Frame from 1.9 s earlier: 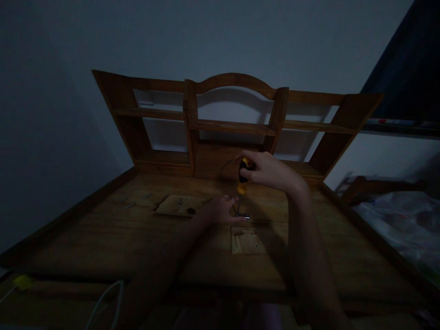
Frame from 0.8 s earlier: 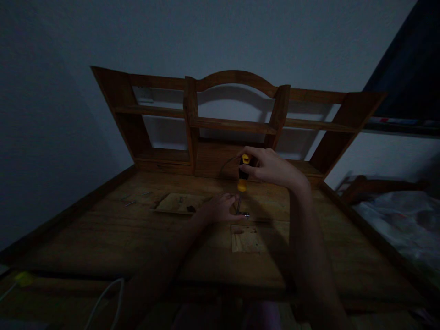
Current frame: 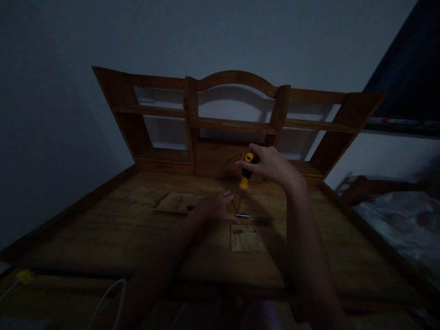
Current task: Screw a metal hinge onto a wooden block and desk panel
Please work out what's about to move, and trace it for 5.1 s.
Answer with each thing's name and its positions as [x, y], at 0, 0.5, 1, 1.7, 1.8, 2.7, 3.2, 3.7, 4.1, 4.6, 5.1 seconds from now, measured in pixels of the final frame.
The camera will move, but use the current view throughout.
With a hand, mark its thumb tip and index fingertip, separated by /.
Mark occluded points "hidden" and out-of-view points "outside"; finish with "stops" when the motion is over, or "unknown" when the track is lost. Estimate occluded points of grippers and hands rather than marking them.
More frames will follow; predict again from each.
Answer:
right hand: [239, 164]/[248, 161] [239, 164]/[245, 164] [241, 165]/[242, 163] [238, 163]/[246, 166] [241, 165]/[243, 164] [238, 163]/[246, 164] [239, 162]/[247, 163] [236, 161]/[244, 161] [237, 161]/[240, 161] [240, 165]/[239, 161] [238, 164]/[238, 157]

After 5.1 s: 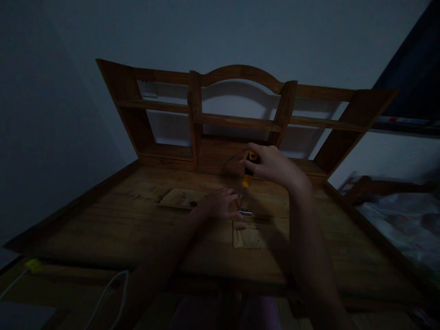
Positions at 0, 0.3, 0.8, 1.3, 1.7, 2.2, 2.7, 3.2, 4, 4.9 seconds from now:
right hand: [243, 162]/[243, 154] [245, 163]/[243, 154] [246, 163]/[245, 157] [247, 163]/[249, 160] [242, 162]/[252, 163] [248, 163]/[252, 159] [245, 165]/[245, 161] [247, 162]/[248, 161] [241, 161]/[246, 158] [246, 165]/[241, 155]

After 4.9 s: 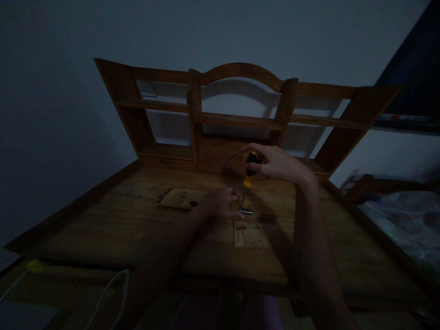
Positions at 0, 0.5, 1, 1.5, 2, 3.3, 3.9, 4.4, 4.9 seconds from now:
yellow and black screwdriver: [249, 179] [248, 178] [247, 178] [249, 178] [250, 177] [282, 156] [283, 157] [306, 156] [306, 157]
right hand: [247, 164]/[241, 154] [243, 163]/[244, 154] [244, 165]/[249, 161] [244, 162]/[249, 160] [245, 157]/[252, 158] [278, 126]/[294, 135] [282, 124]/[294, 136] [310, 120]/[327, 136] [307, 123]/[322, 136]

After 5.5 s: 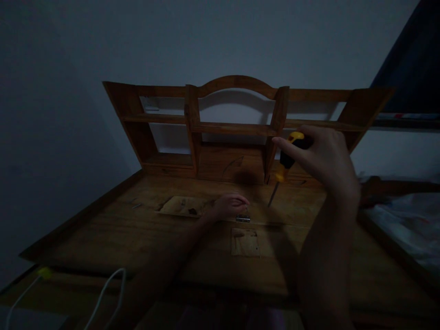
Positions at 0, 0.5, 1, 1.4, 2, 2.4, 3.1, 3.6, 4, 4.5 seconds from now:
yellow and black screwdriver: [283, 170] [279, 171] [278, 171] [266, 177] [253, 180] [258, 178] [256, 179] [255, 180] [251, 182] [251, 182]
left hand: [248, 207]/[248, 205] [248, 215]/[251, 214] [248, 215]/[251, 213] [251, 217]/[251, 212] [251, 217]/[250, 215] stops
right hand: [279, 140]/[291, 149] [275, 141]/[285, 149] [275, 142]/[280, 145] [261, 154]/[272, 159] [248, 158]/[259, 161] [254, 155]/[264, 159] [250, 158]/[261, 161] [249, 163]/[258, 163] [243, 163]/[253, 164] [240, 162]/[252, 162]

